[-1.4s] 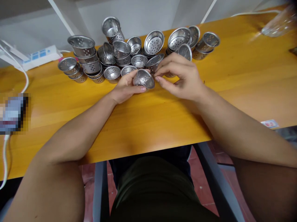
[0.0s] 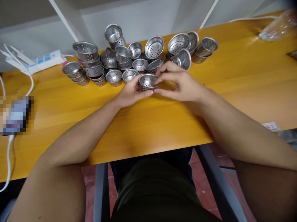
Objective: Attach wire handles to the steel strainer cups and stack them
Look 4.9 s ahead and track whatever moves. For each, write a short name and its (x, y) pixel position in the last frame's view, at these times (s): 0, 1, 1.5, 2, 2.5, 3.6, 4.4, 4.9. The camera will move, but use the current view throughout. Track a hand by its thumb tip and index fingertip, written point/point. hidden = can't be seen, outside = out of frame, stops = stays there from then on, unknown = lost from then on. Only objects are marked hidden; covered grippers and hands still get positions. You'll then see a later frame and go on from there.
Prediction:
perforated steel strainer cup: (148, 82) (165, 52) (166, 53) (169, 45) (139, 71) (134, 65) stops
perforated steel strainer cup: (72, 69) (72, 69) (72, 69) (72, 69) (72, 69) (72, 69) (72, 69) (82, 58)
perforated steel strainer cup: (79, 77) (79, 77) (79, 77) (79, 77) (79, 77) (79, 77) (79, 77) (84, 69)
perforated steel strainer cup: (84, 82) (84, 82) (84, 82) (84, 82) (84, 82) (84, 82) (84, 82) (87, 76)
left hand: (153, 95)/(152, 78) (145, 92)/(146, 71) (142, 94)/(143, 79) (143, 88)/(143, 75) (144, 82)/(138, 67) (136, 76)/(130, 69) unknown
right hand: (153, 98)/(153, 89) (169, 69)/(169, 63) (169, 75)/(167, 61) (171, 65)/(168, 59) (153, 90)/(145, 80) (190, 63)/(208, 45) (184, 59)/(206, 46) (187, 63)/(208, 46)

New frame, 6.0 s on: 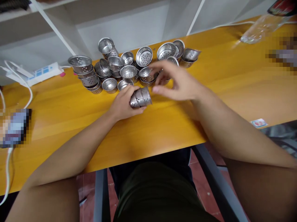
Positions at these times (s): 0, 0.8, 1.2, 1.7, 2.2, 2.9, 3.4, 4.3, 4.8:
perforated steel strainer cup: (146, 96) (145, 93) (145, 94) (146, 92) (145, 94) (144, 93) (148, 90) (152, 84) (152, 82)
perforated steel strainer cup: (140, 98) (138, 96) (138, 96) (138, 95) (139, 97) (137, 96) (138, 95) (131, 88) (133, 84)
perforated steel strainer cup: (134, 101) (133, 98) (133, 99) (132, 98) (133, 100) (132, 98) (129, 98) (125, 91) (126, 91)
left hand: (141, 108)/(141, 90) (146, 107)/(139, 92) (146, 109)/(139, 96) (148, 108)/(141, 95) (150, 110)/(141, 100) (147, 108)/(141, 98) (144, 106)/(140, 96) (137, 95)/(132, 80) (137, 94)/(132, 79)
right hand: (151, 94)/(147, 70) (139, 101)/(138, 88) (139, 101)/(138, 89) (141, 105)/(137, 88) (140, 102)/(138, 92) (140, 101)/(137, 90) (146, 99)/(142, 85) (145, 84)/(142, 72) (142, 92)/(141, 71)

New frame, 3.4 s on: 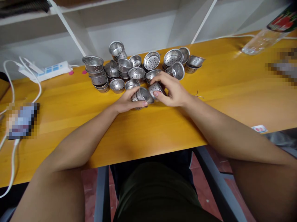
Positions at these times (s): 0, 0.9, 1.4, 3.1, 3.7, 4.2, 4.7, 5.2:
perforated steel strainer cup: (155, 91) (159, 86) stops
perforated steel strainer cup: (145, 96) (137, 89) (139, 85) (137, 83) (137, 83) (136, 83) (134, 86) (137, 85)
perforated steel strainer cup: (136, 97) (131, 91) (133, 91) (135, 93) hidden hidden hidden (134, 95)
thin curved wire handle: hidden hidden hidden hidden (183, 85) (158, 85) (158, 81) (156, 81)
left hand: (150, 105)/(146, 97) (143, 95)/(137, 81) (143, 95)/(138, 80) (143, 96)/(134, 75) (143, 96)/(133, 74) (142, 96)/(133, 73) (144, 98)/(132, 76) (143, 99)/(134, 74)
right hand: (152, 99)/(148, 87) (151, 86)/(148, 75) (148, 93)/(148, 74) (168, 93)/(184, 86) (171, 92)/(184, 88) (156, 92)/(154, 86) (159, 86)/(158, 79) (155, 85)/(155, 84)

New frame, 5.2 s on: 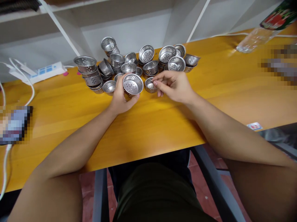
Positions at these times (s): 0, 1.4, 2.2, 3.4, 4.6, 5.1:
perforated steel strainer cup: (133, 85) (141, 93) (137, 93) (138, 91) (214, 53) (187, 71)
perforated steel strainer cup: (130, 95) (134, 100) hidden (133, 98) (133, 90) (134, 90)
thin curved wire handle: (151, 81) (144, 89) (138, 95) (142, 93) hidden hidden
left hand: (140, 100)/(130, 74) (148, 110)/(142, 84) (148, 106)/(141, 87) (147, 102)/(139, 82) (142, 98)/(137, 79) (141, 98)/(137, 81)
right hand: (150, 85)/(151, 84) (140, 88)/(144, 87) (140, 105)/(144, 99) (144, 98)/(143, 87) (217, 43)/(211, 57) (186, 77)/(190, 75)

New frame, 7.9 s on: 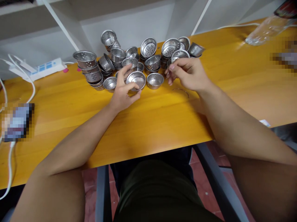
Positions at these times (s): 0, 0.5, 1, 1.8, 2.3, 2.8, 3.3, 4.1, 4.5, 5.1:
perforated steel strainer cup: (136, 81) (139, 85) (136, 89) (140, 88) (143, 91) (145, 92) (144, 94) (140, 93) stops
thin curved wire handle: (167, 72) (164, 67) (164, 70) (157, 77) (150, 83) (146, 89) (143, 95) (143, 96) (142, 95) (146, 89)
left hand: (141, 94)/(135, 90) (142, 98)/(134, 72) (145, 100)/(136, 77) (144, 99)/(139, 81) (148, 104)/(143, 86) (152, 107)/(146, 84) (154, 104)/(145, 90) (151, 105)/(143, 92) (149, 104)/(143, 91) (151, 101)/(143, 85)
right hand: (168, 68)/(167, 76) (166, 70)/(162, 68) (164, 71)/(164, 70) (152, 81)/(156, 81) (144, 88)/(147, 88) (145, 90)/(146, 89) (144, 92)/(146, 93) (146, 103)/(149, 95) (144, 101)/(148, 95) (149, 91)/(148, 82)

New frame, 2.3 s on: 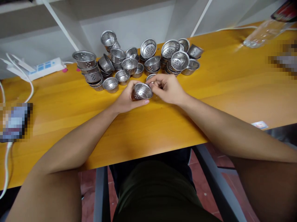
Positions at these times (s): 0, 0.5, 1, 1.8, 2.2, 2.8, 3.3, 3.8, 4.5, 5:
perforated steel strainer cup: (142, 92) (145, 93) (143, 95) (140, 94) (139, 94) (140, 92) (139, 90) (139, 90) (198, 54) (194, 61)
thin curved wire handle: (149, 84) (145, 89) (142, 96) (143, 96) (142, 96) (146, 89) hidden hidden hidden hidden
left hand: (148, 105)/(142, 86) (151, 108)/(145, 85) (154, 104)/(144, 91) (150, 106)/(143, 92) (149, 105)/(142, 92) (151, 102)/(142, 86) (148, 98)/(140, 83) (148, 101)/(141, 82) (146, 99)/(143, 84) (144, 97)/(142, 84)
right hand: (144, 88)/(147, 89) (145, 91)/(146, 90) (144, 92)/(146, 93) (145, 103)/(149, 96) (143, 102)/(148, 96) (148, 92)/(148, 83) (148, 95)/(144, 75) (146, 101)/(143, 97) (194, 60)/(197, 61) (203, 46)/(198, 49)

